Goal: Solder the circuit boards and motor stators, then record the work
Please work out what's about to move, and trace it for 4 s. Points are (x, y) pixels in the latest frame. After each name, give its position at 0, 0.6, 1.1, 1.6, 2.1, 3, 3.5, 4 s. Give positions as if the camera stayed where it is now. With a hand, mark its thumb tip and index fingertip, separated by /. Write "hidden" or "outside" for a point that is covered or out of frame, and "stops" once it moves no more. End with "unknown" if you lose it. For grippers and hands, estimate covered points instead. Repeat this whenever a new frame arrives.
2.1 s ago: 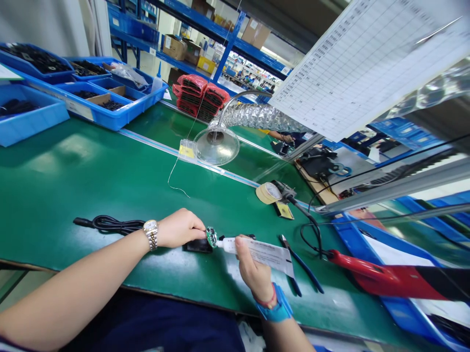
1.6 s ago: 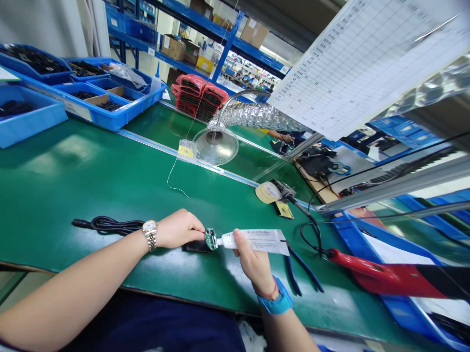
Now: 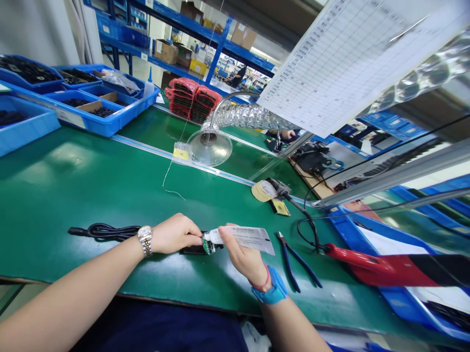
white glue tube: (242, 238) (246, 242) (252, 255) (253, 237) (245, 214) (243, 184) stops
left hand: (204, 242)/(196, 252) (202, 241)/(193, 252) (201, 241)/(190, 250) (201, 241)/(189, 251) (200, 238)/(190, 248) (195, 230)/(192, 236) (188, 228)/(191, 237) (194, 242)/(194, 246)
right hand: (220, 229)/(216, 238) (223, 232)/(222, 246) (225, 239)/(227, 260) (237, 229)/(237, 254) (243, 206)/(236, 212) (219, 237)/(216, 233) (236, 257)/(227, 252) (216, 266)/(213, 264)

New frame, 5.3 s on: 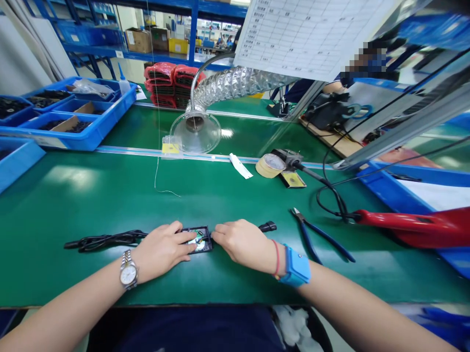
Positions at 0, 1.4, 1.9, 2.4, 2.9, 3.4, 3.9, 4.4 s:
left hand: (191, 258)/(195, 249) (189, 254)/(193, 249) (169, 234)/(171, 233) (178, 240)/(179, 243) (176, 243)/(175, 249) (184, 255)/(188, 236) (191, 253)/(192, 239) (194, 252)/(200, 239)
right hand: (220, 240)/(220, 244) (199, 254)/(193, 243) (198, 253)/(193, 245) (199, 252)/(193, 247) (191, 256)/(185, 243) (200, 255)/(192, 238) (206, 254)/(198, 232) (216, 248)/(209, 232)

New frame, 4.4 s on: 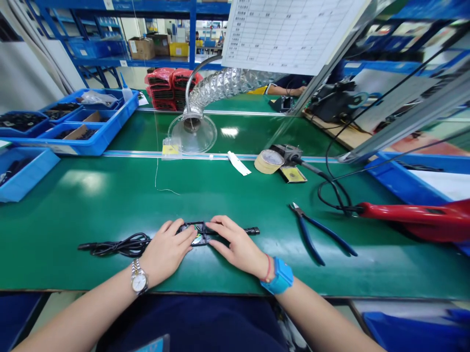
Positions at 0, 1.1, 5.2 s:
left hand: (191, 245)/(197, 233) (179, 235)/(182, 220) (239, 12)/(237, 21)
right hand: (211, 241)/(204, 226) (199, 250)/(193, 233) outside

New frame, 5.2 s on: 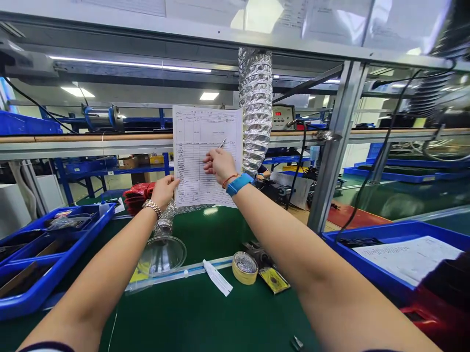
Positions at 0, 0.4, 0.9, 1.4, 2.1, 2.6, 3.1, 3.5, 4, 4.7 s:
printed paper record form: (207, 156) (207, 159) (152, 227) outside outside outside outside outside outside outside
left hand: (181, 180)/(181, 182) (179, 183)/(172, 175) (122, 250)/(119, 251) unknown
right hand: (210, 150)/(207, 153) (216, 145)/(212, 151) (216, 150)/(209, 155) outside outside unknown

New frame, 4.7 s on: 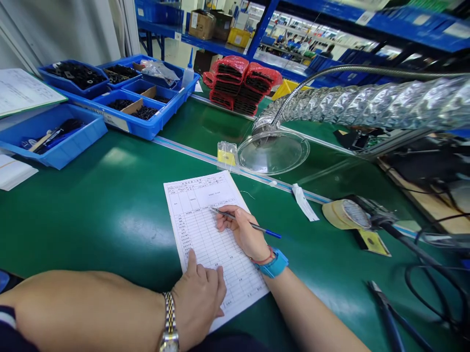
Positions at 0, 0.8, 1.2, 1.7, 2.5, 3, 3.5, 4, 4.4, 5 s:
ballpoint pen with blue end: (247, 223) (246, 237) (246, 236) (245, 237) (244, 237) (244, 237) (249, 230) (260, 227) (259, 232) (258, 233)
right hand: (236, 208)/(220, 210) (209, 233)/(221, 242) (208, 234)/(220, 242) (210, 231)/(223, 244) (210, 231)/(222, 244) (210, 231)/(222, 245) (213, 225)/(225, 237) (225, 225)/(237, 235) (225, 225)/(238, 239) (225, 226)/(237, 240)

